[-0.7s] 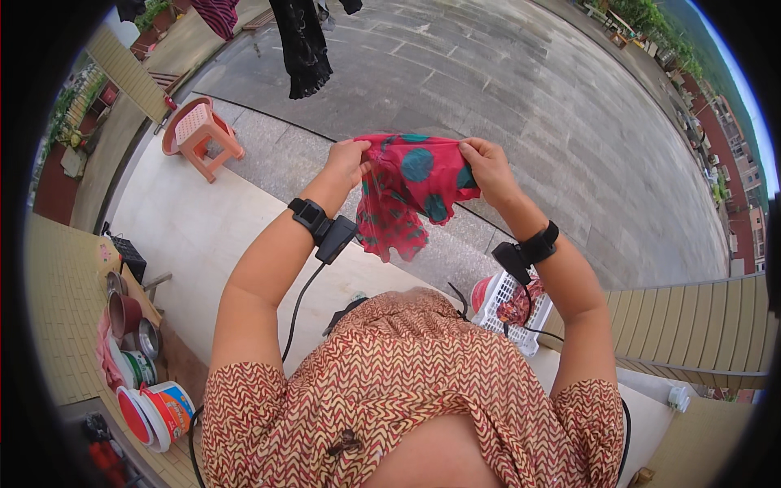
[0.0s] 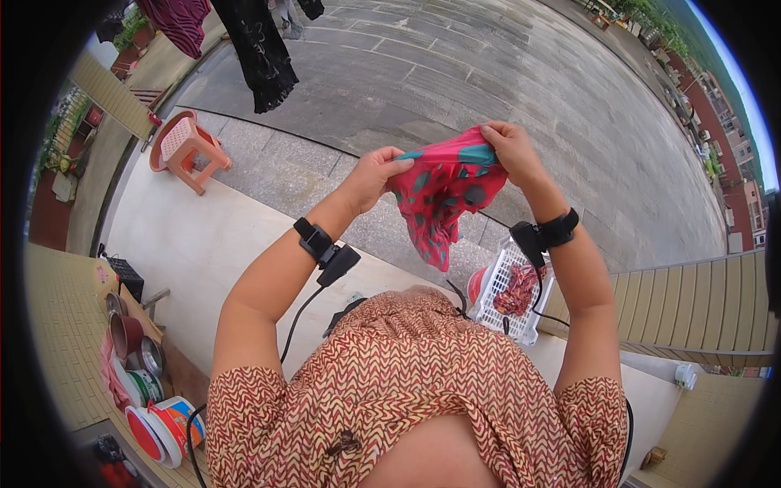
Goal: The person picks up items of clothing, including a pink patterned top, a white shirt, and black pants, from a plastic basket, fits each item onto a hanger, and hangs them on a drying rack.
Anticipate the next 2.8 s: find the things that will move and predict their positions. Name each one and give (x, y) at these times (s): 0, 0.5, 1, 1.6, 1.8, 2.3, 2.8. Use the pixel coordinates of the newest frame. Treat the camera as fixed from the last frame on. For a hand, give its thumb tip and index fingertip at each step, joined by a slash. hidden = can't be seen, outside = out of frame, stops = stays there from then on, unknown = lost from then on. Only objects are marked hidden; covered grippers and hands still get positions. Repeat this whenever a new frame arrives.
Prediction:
pink garment with teal dots: (444, 189) (430, 203) (402, 232) (423, 243) (441, 265) (485, 318) (484, 346)
left hand: (413, 163)/(414, 158) (412, 159)/(418, 140) (406, 163)/(420, 146) (409, 174)/(428, 151) (448, 162)/(461, 152) (516, 264)/(530, 240) (527, 299)/(547, 267)
right hand: (481, 127)/(474, 133) (468, 148)/(468, 150) (534, 296)/(534, 293) outside outside outside outside

